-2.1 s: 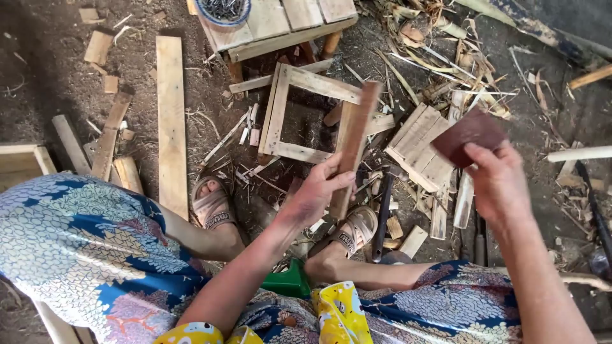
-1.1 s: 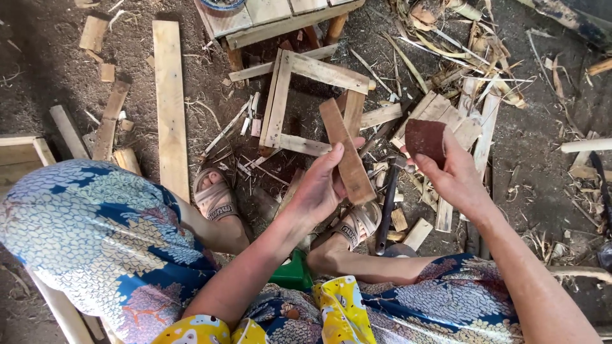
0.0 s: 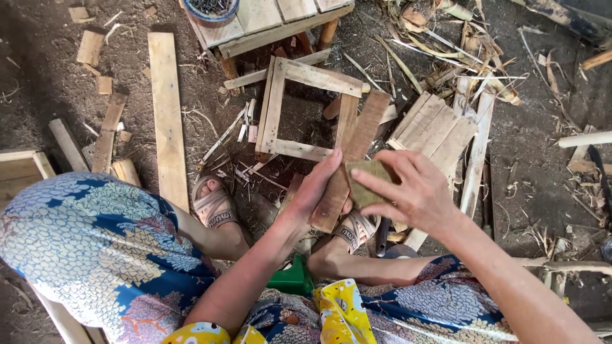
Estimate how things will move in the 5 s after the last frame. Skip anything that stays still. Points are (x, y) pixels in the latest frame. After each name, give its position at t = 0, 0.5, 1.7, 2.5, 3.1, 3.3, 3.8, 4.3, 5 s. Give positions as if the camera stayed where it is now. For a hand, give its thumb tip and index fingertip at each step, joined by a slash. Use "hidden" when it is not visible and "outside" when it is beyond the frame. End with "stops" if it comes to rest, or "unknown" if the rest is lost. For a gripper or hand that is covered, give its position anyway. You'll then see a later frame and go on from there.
short brown wooden slat: (350, 161) (360, 177) (358, 164) (348, 169) (348, 171) (338, 167) (330, 163) (345, 127) (316, 118)
piece of sandpaper: hidden hidden (443, 142) (424, 151) (426, 155) (420, 155) (411, 158) hidden (472, 160)
left hand: (339, 149)/(357, 165) (351, 161)/(374, 181) (352, 160)/(361, 142) (344, 159)/(356, 140) (343, 160)/(360, 148) (335, 163)/(370, 148) (318, 139)/(359, 141) (331, 106)/(367, 101) (309, 105)/(326, 112)
right hand: (363, 207)/(353, 169) (390, 160)/(397, 134) (417, 135)/(426, 114) (402, 148)/(412, 119) (400, 149)/(409, 119) (399, 149)/(408, 119) (397, 150)/(404, 120) (402, 148)/(391, 154) (447, 159)/(457, 157)

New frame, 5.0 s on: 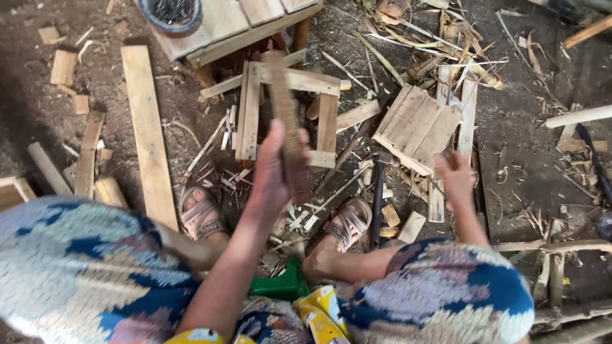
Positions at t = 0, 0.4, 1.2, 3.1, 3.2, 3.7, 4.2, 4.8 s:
short brown wooden slat: (287, 126) (278, 130) (256, 79) outside outside outside outside (112, 96)
piece of sandpaper: (446, 161) (421, 137) (390, 197) stops
long metal file with wooden handle: (342, 156) (342, 156) hidden hidden hidden hidden (367, 181) (397, 165)
left hand: (277, 114)/(298, 119) (266, 115)/(284, 117) (230, 70)/(272, 44) outside outside outside outside (36, 79)/(87, 74)
right hand: (434, 153)/(446, 149) (405, 151)/(424, 140) (364, 191)/(365, 193) unknown

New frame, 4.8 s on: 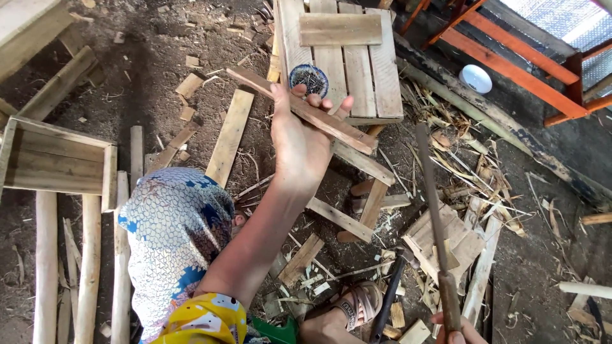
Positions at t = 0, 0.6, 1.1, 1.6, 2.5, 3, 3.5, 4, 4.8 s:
short brown wooden slat: (302, 110) (337, 117) (389, 200) (369, 197) (303, 166) (310, 163) (317, 166) (316, 163) (316, 177)
long metal file with wooden handle: (439, 239) (454, 210) (523, 128) (467, 91) (370, 221) (363, 222) (364, 233) (347, 232) (359, 227)
left hand: (270, 85)/(297, 93) (328, 111)/(343, 86) (396, 206)/(419, 186) (375, 198)/(382, 159) (298, 157)/(323, 148) (309, 159)/(323, 136) (318, 165)/(328, 147) (316, 161)/(325, 139) (314, 164)/(330, 147)
right hand: (454, 327)/(435, 318) (447, 300)/(434, 288) (455, 199)/(460, 192) (445, 178)/(435, 159) (414, 292)/(404, 287) (388, 302)/(383, 302) (377, 315)/(364, 296) (368, 310)/(357, 313) (367, 305)/(347, 300)

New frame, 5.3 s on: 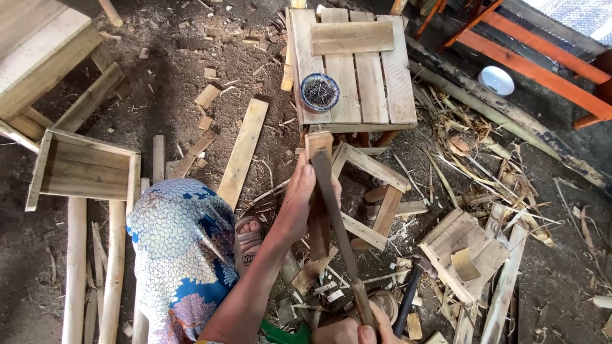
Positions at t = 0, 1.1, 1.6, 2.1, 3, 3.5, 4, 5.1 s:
short brown wooden slat: (319, 196) (308, 200) (313, 210) (306, 210) (299, 194) (312, 203) (319, 216) (310, 195)
long metal file with wooden handle: (346, 250) (349, 254) (358, 258) (366, 262) (374, 269) (351, 262) (350, 271) (356, 271)
left hand: (310, 162)/(328, 146) (312, 168)/(332, 156) (315, 167)/(334, 168) (307, 169)/(329, 182) (325, 191)/(339, 175) (322, 175)/(338, 162) (318, 167)/(327, 152) (319, 173)/(334, 161)

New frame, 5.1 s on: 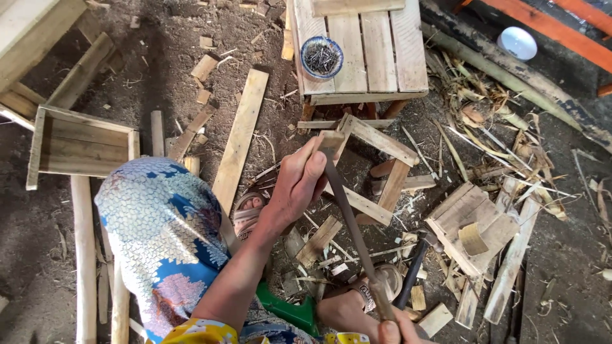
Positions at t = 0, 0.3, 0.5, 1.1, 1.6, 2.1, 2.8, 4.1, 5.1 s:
short brown wooden slat: (314, 177) (315, 188) (319, 188) (317, 192) (315, 192) (316, 177) (348, 190) (312, 174) (311, 185)
long metal file with wooden handle: (362, 250) (349, 245) (350, 245) (369, 243) (361, 249) (393, 250) (398, 228) (379, 245) (358, 243)
left hand: (323, 152)/(342, 139) (318, 148)/(343, 152) (316, 143)/(343, 154) (315, 139)/(335, 147) (306, 138)/(338, 166) (334, 177)/(342, 174) (367, 182)/(376, 160) (332, 169)/(350, 141) (301, 132)/(323, 129)
right hand: (392, 321)/(382, 305) (368, 319)/(362, 310) (362, 318)/(361, 304) (378, 320)/(374, 310) (383, 323)/(385, 309) (433, 332)/(423, 313) (394, 312)/(387, 302) (416, 316)/(407, 307) (380, 309)/(359, 302)

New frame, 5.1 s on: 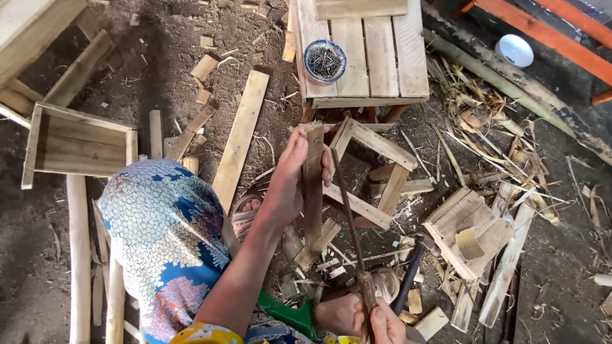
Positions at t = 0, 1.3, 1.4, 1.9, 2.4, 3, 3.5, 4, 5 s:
short brown wooden slat: (313, 186) (312, 191) (308, 196) (316, 192) (316, 206) (319, 202) (317, 204) (318, 200) (314, 186)
long metal file with wooden handle: (357, 244) (338, 219) (342, 220) (344, 206) (336, 224) (334, 225) (351, 222) (353, 227) (365, 245)
left hand: (304, 133)/(325, 130) (309, 151)/(317, 145) (303, 155)/(316, 159) (319, 173)/(317, 160) (320, 180)/(319, 164) (320, 178)/(319, 163) (320, 174)/(318, 161) (319, 170)/(321, 155) (319, 151)/(338, 155)
right hand: (378, 310)/(358, 303) (338, 274)/(332, 266) (339, 272)/(333, 271) (346, 249)/(350, 241) (339, 271)/(340, 265) (337, 271)/(338, 264) (344, 272)/(342, 265) (349, 273)/(343, 257) (384, 298)/(383, 277)

